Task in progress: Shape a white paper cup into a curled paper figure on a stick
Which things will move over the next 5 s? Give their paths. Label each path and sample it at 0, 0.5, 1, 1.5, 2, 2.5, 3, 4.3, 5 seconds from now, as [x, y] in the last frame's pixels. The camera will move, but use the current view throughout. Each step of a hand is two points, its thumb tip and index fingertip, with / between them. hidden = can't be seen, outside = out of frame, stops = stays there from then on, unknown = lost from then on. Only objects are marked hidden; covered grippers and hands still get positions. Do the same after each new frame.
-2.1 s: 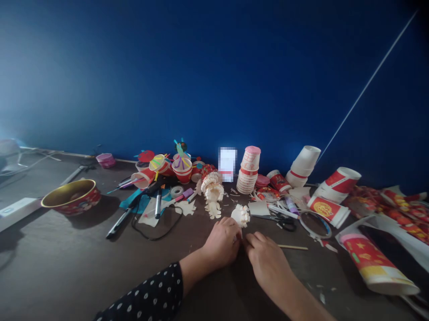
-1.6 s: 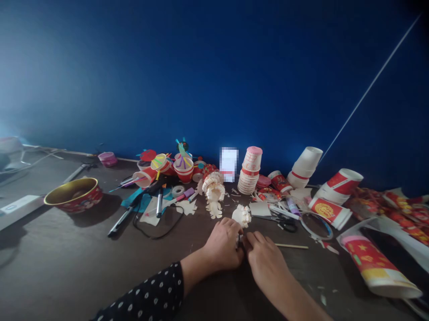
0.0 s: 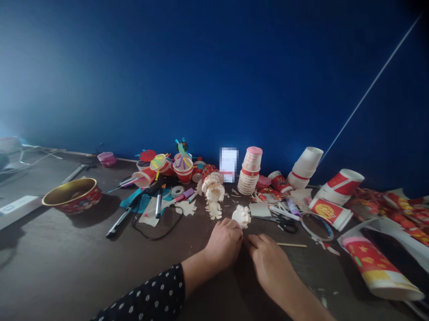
thin wooden stick: [285, 244] [283, 241] [284, 240] [284, 239] [283, 237] [282, 236] [282, 235] [289, 244] [284, 240]
left hand: [240, 238]/[240, 242] [237, 242]/[241, 237] [239, 245]/[240, 240] [238, 236]/[238, 238] [243, 242]/[242, 243] [236, 249]/[243, 239] [239, 238]/[241, 239] [239, 238]/[241, 242] [242, 233]/[239, 243]

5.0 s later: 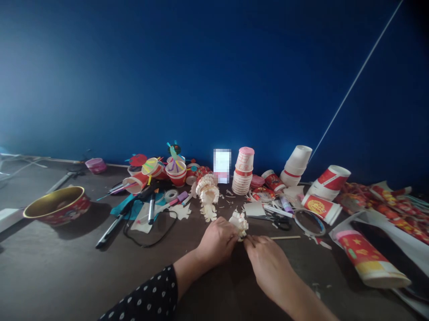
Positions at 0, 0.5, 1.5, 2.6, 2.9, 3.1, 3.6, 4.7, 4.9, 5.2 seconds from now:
thin wooden stick: [279, 238] [279, 237] [280, 236] [286, 233] [284, 231] [284, 231] [290, 231] [294, 245] [295, 246] [295, 248]
left hand: [237, 234]/[235, 244] [234, 234]/[240, 223] [238, 234]/[236, 240] [240, 235]/[236, 240] [240, 236]/[236, 240] [239, 235]/[235, 239] stops
right hand: [254, 250]/[244, 245] [252, 250]/[241, 240] [255, 246]/[242, 240] [255, 232]/[250, 238] [254, 231]/[250, 236] [251, 231]/[250, 236] [258, 230]/[255, 236] [257, 238]/[254, 243] stops

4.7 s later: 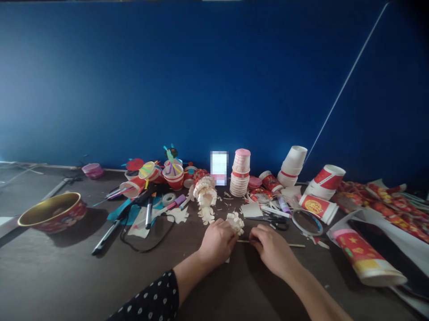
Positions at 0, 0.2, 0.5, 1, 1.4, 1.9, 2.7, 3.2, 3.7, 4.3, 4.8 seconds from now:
thin wooden stick: [292, 245] [293, 247] [293, 249] [294, 249] [295, 252] [295, 252] [299, 259] [299, 262] [301, 257] [293, 247] [292, 247]
left hand: [236, 235]/[232, 242] [234, 236]/[231, 242] [232, 235]/[231, 241] [234, 237]/[233, 243] [233, 237]/[235, 243] [234, 238]/[234, 244] [235, 236]/[236, 243] [234, 238]/[234, 243] [242, 257]/[237, 247] [241, 253]/[239, 252] [238, 249]/[237, 253]
right hand: [256, 239]/[252, 245] [256, 239]/[253, 244] [256, 238]/[252, 243] [255, 238]/[252, 243] [256, 237]/[252, 243] [256, 238]/[252, 242] [257, 237]/[253, 241] [256, 235]/[253, 239] [256, 239]/[254, 245] [254, 244]/[252, 251] [253, 247]/[247, 252]

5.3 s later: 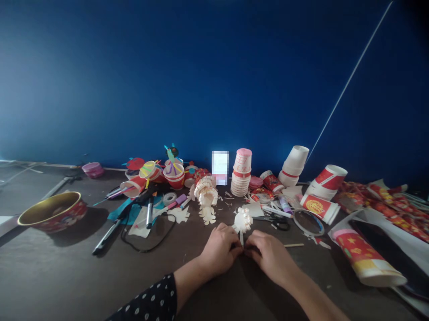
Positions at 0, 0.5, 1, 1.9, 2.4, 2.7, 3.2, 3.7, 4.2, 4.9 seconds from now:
thin wooden stick: [289, 245] [289, 246] [292, 253] [294, 262] [295, 263] [294, 264] [293, 266] [292, 265] [293, 265] [295, 268]

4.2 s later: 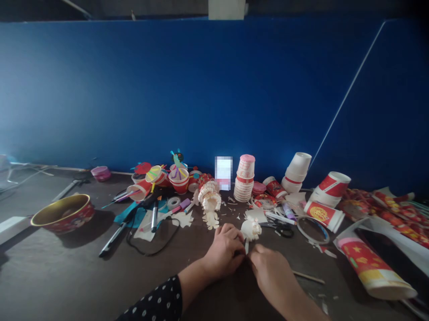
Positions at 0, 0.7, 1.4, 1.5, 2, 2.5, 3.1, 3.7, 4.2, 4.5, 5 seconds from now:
thin wooden stick: [298, 274] [300, 276] [299, 276] [298, 275] [297, 269] [296, 269] [299, 273] [297, 270] [294, 268] [293, 265] [293, 264]

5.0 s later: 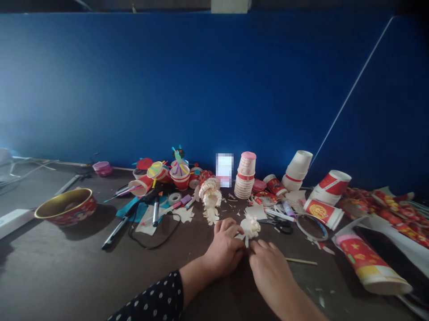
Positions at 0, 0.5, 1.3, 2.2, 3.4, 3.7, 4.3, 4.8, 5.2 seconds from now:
left hand: [242, 250]/[244, 254] [242, 248]/[245, 252] [240, 252]/[243, 249] [239, 253]/[246, 240] [241, 247]/[240, 254] [243, 247]/[241, 251] stops
right hand: [254, 255]/[248, 260] [258, 258]/[250, 261] [258, 257]/[249, 261] [256, 257]/[247, 260] [258, 255]/[248, 255] [258, 257]/[250, 260] [259, 254]/[249, 257] [260, 252]/[249, 250] [263, 252]/[248, 246]

